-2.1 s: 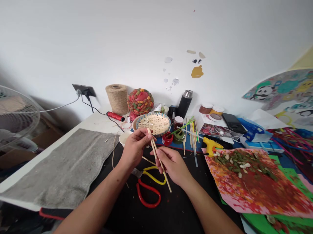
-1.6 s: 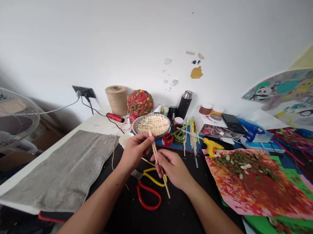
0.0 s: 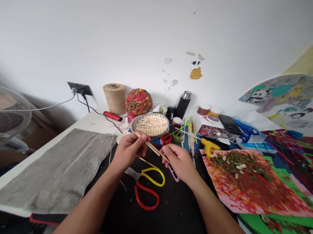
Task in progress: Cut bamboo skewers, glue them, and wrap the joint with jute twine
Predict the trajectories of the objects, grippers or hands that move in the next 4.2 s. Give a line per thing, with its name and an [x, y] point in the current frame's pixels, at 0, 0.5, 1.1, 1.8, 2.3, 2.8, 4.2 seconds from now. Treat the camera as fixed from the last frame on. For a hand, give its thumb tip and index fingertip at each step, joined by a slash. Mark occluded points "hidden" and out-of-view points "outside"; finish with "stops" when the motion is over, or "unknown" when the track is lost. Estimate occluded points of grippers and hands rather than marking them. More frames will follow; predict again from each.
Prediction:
long bamboo skewer: [160, 153] [151, 144] [154, 140] [178, 148] [176, 152] [174, 149] [171, 146]
short bamboo skewer piece: [148, 144] [137, 137] [138, 136] [157, 147] [154, 156] [155, 152] [152, 143]
left hand: [147, 135]/[148, 141] [136, 130]/[138, 134] [134, 129]/[135, 132] [159, 143]/[157, 146] [160, 157]/[155, 165] [157, 153]/[157, 159] [155, 137]/[157, 141]
right hand: [162, 145]/[161, 156] [173, 145]/[167, 150] [161, 147]/[155, 152] [171, 142]/[164, 154] [159, 151]/[160, 164] [159, 150]/[159, 158] [168, 142]/[163, 143]

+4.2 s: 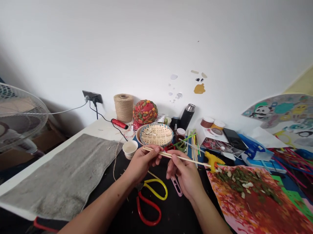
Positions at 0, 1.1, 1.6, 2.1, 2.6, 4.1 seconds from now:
long bamboo skewer: [176, 157] [174, 158] [174, 157] [172, 159] [157, 147] [176, 160]
short bamboo skewer piece: [157, 152] [157, 153] [157, 152] [157, 154] [143, 145] [156, 156]
left hand: [161, 146]/[162, 151] [162, 150]/[162, 151] [161, 150]/[161, 150] [158, 153]/[158, 152] [144, 143]/[144, 143] [160, 155]/[163, 157]
right hand: [173, 153]/[168, 153] [175, 151]/[167, 155] [176, 152]/[167, 155] [174, 155]/[165, 156] [191, 148]/[174, 149] [174, 154]/[168, 164]

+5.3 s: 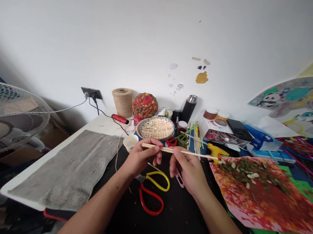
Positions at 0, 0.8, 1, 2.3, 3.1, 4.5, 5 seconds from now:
left hand: [161, 146]/[162, 146] [163, 148]/[163, 148] [164, 149]/[164, 148] [162, 150]/[165, 144] [167, 150]/[165, 149] [163, 148]/[161, 152] [163, 148]/[159, 152]

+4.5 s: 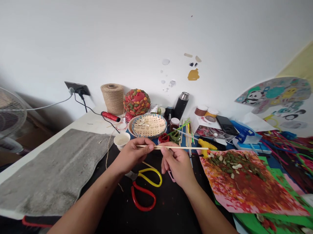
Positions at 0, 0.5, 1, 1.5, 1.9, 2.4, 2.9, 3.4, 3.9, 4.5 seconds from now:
long bamboo skewer: [172, 148] [172, 148] [173, 150] [173, 149] [170, 147] [159, 134] [153, 132] [152, 133] [151, 132] [144, 122]
short bamboo skewer piece: [153, 148] [151, 148] [151, 148] [152, 148] [150, 147] [142, 138] [137, 137] [136, 137] [136, 136] [128, 129]
red and yellow scissors: [140, 182] [140, 182] [140, 182] [140, 182] [140, 182] [140, 182] [139, 184] [139, 184] [143, 187] [150, 194]
left hand: [155, 145]/[153, 149] [155, 145]/[151, 150] [155, 144]/[150, 144] [156, 145]/[151, 148] [154, 143]/[147, 146] [143, 136]/[137, 137] [139, 134]/[134, 136] [139, 134]/[134, 136] [138, 134]/[134, 136] [127, 128]/[123, 132]
right hand: [161, 146]/[159, 149] [165, 143]/[161, 152] [163, 145]/[160, 151] [164, 144]/[159, 151] [163, 145]/[157, 155] [155, 149]/[148, 154] [142, 197]/[139, 179] [145, 194]/[144, 183] [146, 197]/[144, 181] [145, 207]/[148, 182]

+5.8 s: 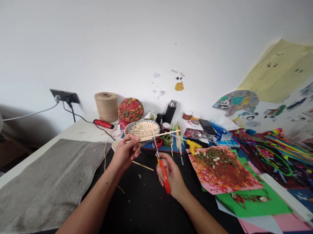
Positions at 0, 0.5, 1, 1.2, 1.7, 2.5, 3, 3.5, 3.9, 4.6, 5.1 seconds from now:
long bamboo skewer: [153, 136] [154, 138] [155, 139] [155, 139] [154, 139] [157, 141] [158, 142] [157, 142] [157, 142] [162, 143] [160, 145]
short bamboo skewer piece: [140, 140] [141, 141] [142, 142] [141, 142] [141, 142] [143, 144] [143, 145] [143, 144] [143, 144] [139, 150] [144, 159]
left hand: [140, 138]/[136, 140] [142, 139]/[137, 141] [143, 139]/[138, 142] [143, 139]/[138, 142] [143, 139]/[138, 142] [145, 140]/[140, 144] [146, 142]/[140, 144] [146, 141]/[140, 144] [146, 141]/[141, 141] [142, 148]/[137, 151] [147, 160]/[148, 162]
right hand: [154, 167]/[156, 157] [152, 168]/[155, 157] [151, 164]/[154, 158] [150, 162]/[153, 158] [151, 164]/[153, 157] [153, 168]/[152, 159] [155, 163]/[152, 159] [150, 162]/[153, 163] [150, 162]/[153, 162] [157, 161]/[157, 161] [156, 163]/[156, 164]

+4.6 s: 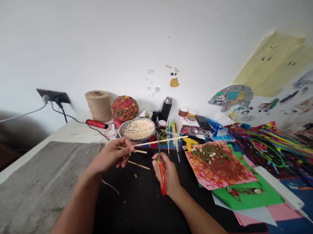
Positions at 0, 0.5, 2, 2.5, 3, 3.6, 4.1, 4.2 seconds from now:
long bamboo skewer: [157, 142] [155, 143] [150, 146] stops
short bamboo skewer piece: [133, 150] [139, 159] [140, 163] stops
red and yellow scissors: [161, 166] [160, 168] [156, 170] [156, 169] [156, 169] [158, 169] stops
left hand: [136, 148]/[130, 150] [143, 159]/[144, 161] [143, 150]/[143, 144] [141, 149]/[143, 146] [140, 150]/[143, 149] [143, 150]/[143, 150] [145, 150]/[146, 148] [145, 151]/[145, 147]
right hand: [152, 160]/[153, 160] [151, 162]/[151, 163] [146, 167]/[148, 166] [145, 165]/[146, 163] [145, 168]/[147, 164] [147, 164]/[150, 169] [147, 166]/[149, 166] [147, 168]/[148, 164]

